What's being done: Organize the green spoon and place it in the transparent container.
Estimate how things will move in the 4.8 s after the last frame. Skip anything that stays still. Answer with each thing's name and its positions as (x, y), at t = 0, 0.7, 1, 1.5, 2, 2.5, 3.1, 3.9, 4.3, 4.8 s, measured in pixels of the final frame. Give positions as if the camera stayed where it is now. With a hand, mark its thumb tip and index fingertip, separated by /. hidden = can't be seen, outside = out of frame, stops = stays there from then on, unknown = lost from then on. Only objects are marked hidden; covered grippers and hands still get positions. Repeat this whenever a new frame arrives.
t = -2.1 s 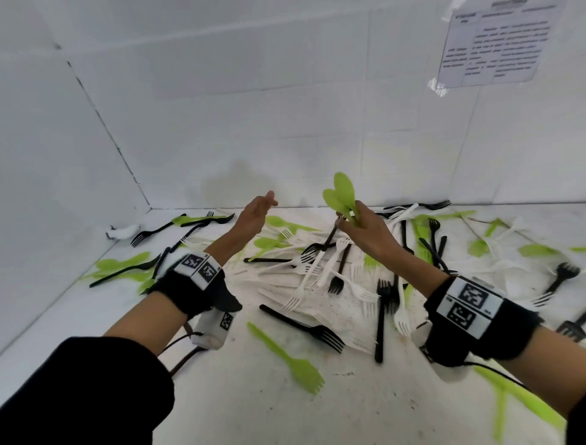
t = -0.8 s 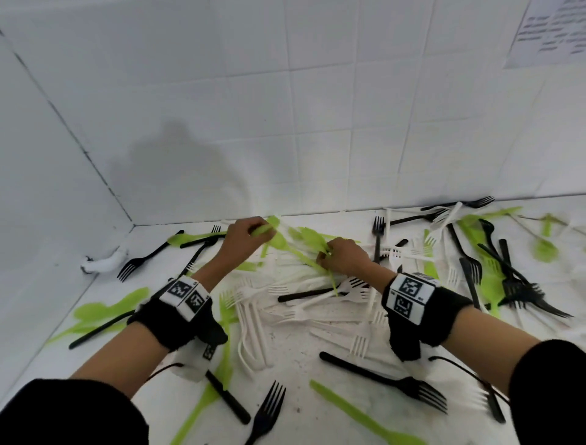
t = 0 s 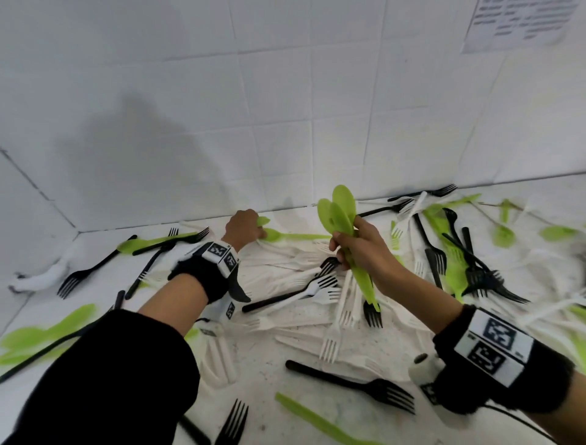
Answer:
bunch of green plastic spoons: (349, 237) (316, 241) (329, 268) (362, 309) (333, 332) (331, 343) (312, 327) (471, 265) outside outside
green plastic spoon: (288, 237) (268, 227) (268, 281) (332, 337) hidden hidden hidden hidden hidden hidden
left hand: (267, 234)/(254, 225) (248, 196)/(249, 199) (275, 234)/(282, 237) (342, 287)/(348, 289) (322, 295)/(330, 289) (336, 290)/(336, 290) (301, 272)/(310, 288) (447, 329)/(450, 301) outside outside
right hand: (335, 233)/(331, 225) (300, 235)/(298, 232) (311, 268)/(307, 258) (346, 306)/(339, 304) (356, 300)/(338, 300) (326, 322)/(339, 346) (310, 327)/(300, 350) (455, 284)/(469, 286) outside outside

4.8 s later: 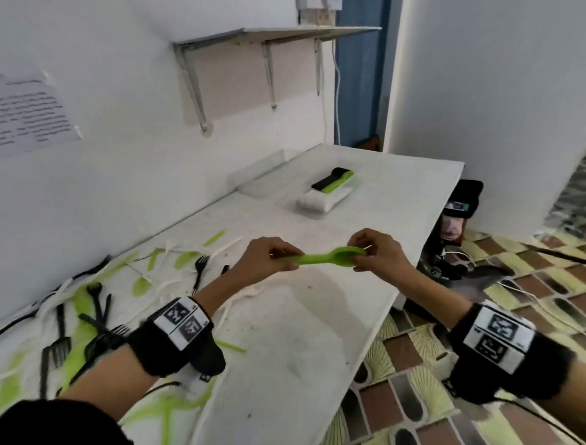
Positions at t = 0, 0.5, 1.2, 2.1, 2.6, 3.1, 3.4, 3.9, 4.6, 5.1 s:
bunch of green plastic spoons: (322, 258) (388, 225) (369, 176) (333, 174) (321, 175) (321, 175) (321, 169) (317, 166) (328, 168) (340, 180)
left hand: (298, 268)/(303, 252) (367, 226)/(373, 217) (354, 180)/(358, 172) (322, 186)/(326, 176) (312, 188)/(317, 176) (313, 186)/(316, 177) (315, 180)/(315, 174) (310, 181)/(314, 170) (323, 179)/(324, 172) (335, 187)/(335, 176)
right hand: (350, 259)/(348, 248) (412, 231)/(413, 222) (387, 175)/(382, 171) (344, 171)/(338, 168) (348, 174)/(346, 174) (350, 179)/(342, 181) (350, 181)/(341, 182) (347, 179)/(346, 183) (346, 179)/(343, 172) (345, 181)/(344, 175)

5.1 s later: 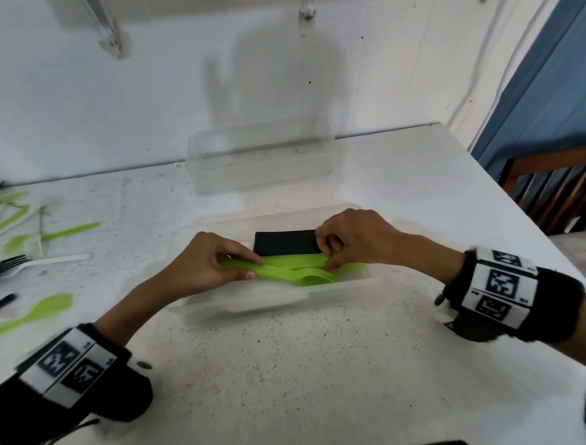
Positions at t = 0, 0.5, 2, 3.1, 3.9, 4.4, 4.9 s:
bunch of green plastic spoons: (279, 273) (295, 276) (313, 270) (313, 271) (304, 271) (303, 266) (305, 265)
left hand: (261, 278)/(268, 262) (269, 285)/(276, 264) (283, 280)/(281, 262) (259, 265)/(262, 256) (291, 285)/(296, 242) (289, 277)/(296, 250) (294, 279)/(295, 252)
right hand: (325, 267)/(329, 254) (332, 280)/(328, 265) (328, 249)/(323, 248) (333, 257)/(323, 249) (339, 267)/(323, 246) (340, 268)/(322, 246) (332, 272)/(322, 247)

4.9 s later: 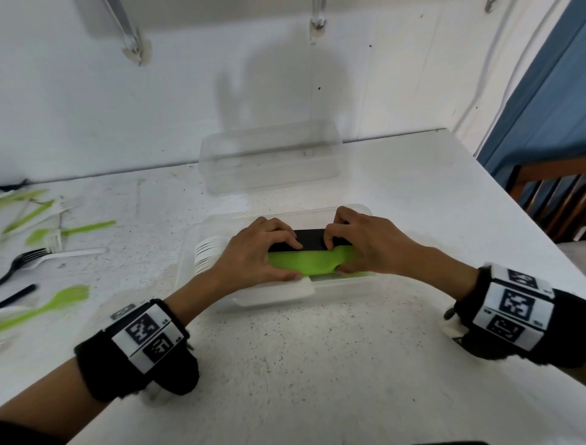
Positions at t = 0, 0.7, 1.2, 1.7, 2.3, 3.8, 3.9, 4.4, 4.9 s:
bunch of green plastic spoons: (311, 263) (313, 262) (293, 258) (293, 258) hidden hidden hidden hidden hidden
stack of green plastic spoons: (311, 261) (313, 260) (293, 256) (293, 256) hidden hidden hidden hidden hidden
left hand: (301, 275)/(302, 250) (303, 274)/(300, 248) (249, 255)/(253, 239) outside outside outside outside outside outside
right hand: (337, 270)/(328, 246) (325, 262)/(323, 248) (275, 252)/(263, 233) outside outside outside outside outside outside

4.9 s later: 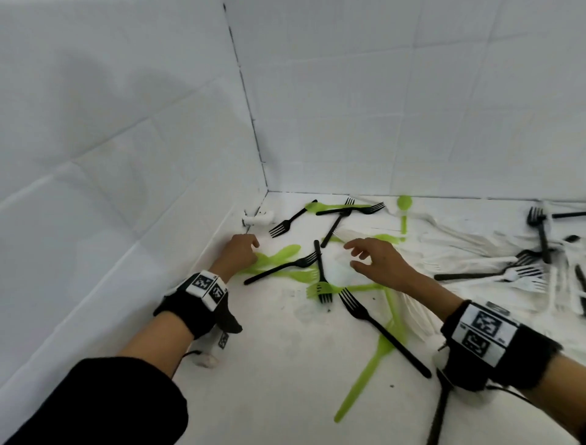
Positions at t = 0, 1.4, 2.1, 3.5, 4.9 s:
small bunch of green plastic spoons: (261, 261) (277, 214) (319, 206) (319, 204) (337, 280)
green plastic spoon: (284, 254) (322, 216) (404, 200) (423, 212) hidden
green plastic spoon: (405, 211) (405, 211) (407, 219) (426, 218) hidden
left hand: (251, 256)/(255, 247) (282, 195)/(289, 193) (319, 214)/(310, 206) (325, 174)/(331, 173) (332, 224)/(338, 227)
right hand: (350, 262)/(345, 248) (325, 226)/(332, 205) (402, 211)/(406, 212) (423, 220)/(420, 224) (346, 277)/(344, 303)

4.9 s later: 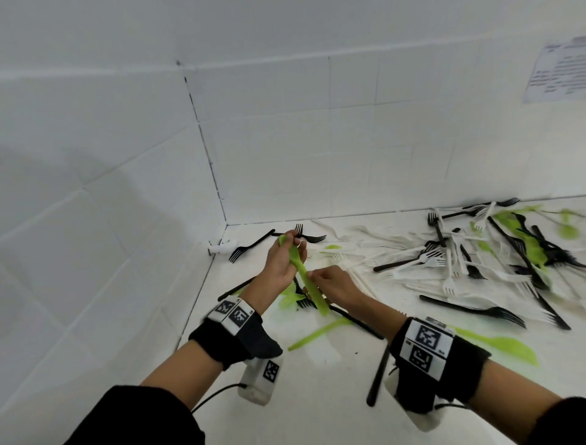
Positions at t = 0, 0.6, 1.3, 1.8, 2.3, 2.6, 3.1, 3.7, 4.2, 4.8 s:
small bunch of green plastic spoons: (303, 273) (432, 287) outside outside outside outside outside outside outside outside
left hand: (292, 235)/(297, 235) (423, 267)/(424, 266) outside outside outside outside outside outside outside outside
right hand: (309, 273)/(310, 292) (456, 307)/(449, 304) outside outside outside outside outside outside outside outside

